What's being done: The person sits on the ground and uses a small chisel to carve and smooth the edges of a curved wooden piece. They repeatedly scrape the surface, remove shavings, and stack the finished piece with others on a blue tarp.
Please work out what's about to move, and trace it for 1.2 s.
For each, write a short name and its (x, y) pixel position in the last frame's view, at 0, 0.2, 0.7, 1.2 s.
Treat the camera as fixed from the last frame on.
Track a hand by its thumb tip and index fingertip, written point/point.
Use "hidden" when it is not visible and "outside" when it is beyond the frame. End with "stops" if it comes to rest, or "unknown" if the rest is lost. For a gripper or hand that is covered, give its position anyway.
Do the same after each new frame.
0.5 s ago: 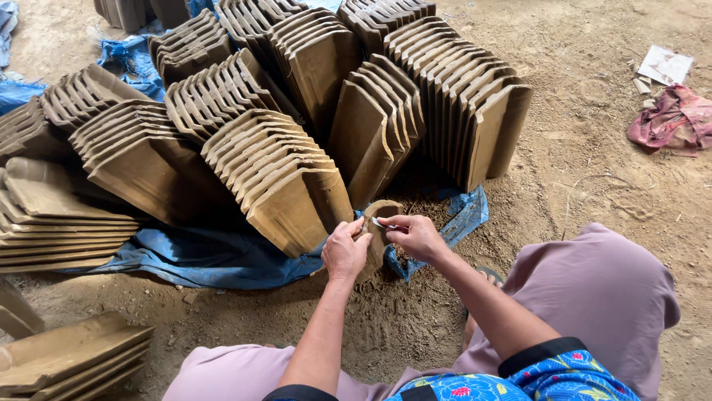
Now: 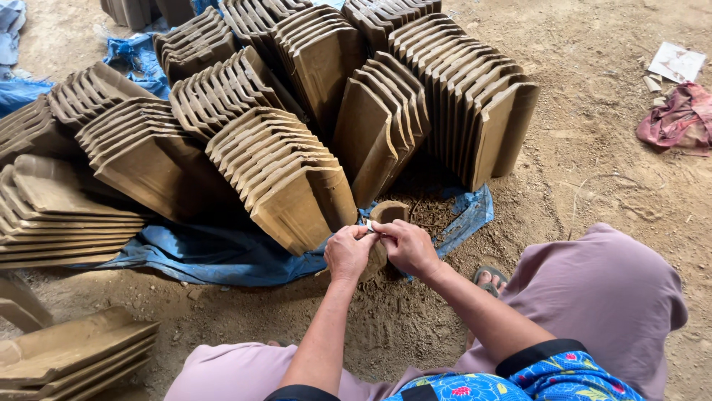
curved brown tile: (384, 228) (382, 231) (383, 233) (370, 241)
left hand: (376, 236)/(368, 227) (376, 239)/(367, 226) (376, 242)/(365, 232) (347, 259)/(340, 241)
right hand: (380, 236)/(372, 233) (387, 239)/(376, 228) (385, 240)/(382, 225) (437, 279)/(443, 282)

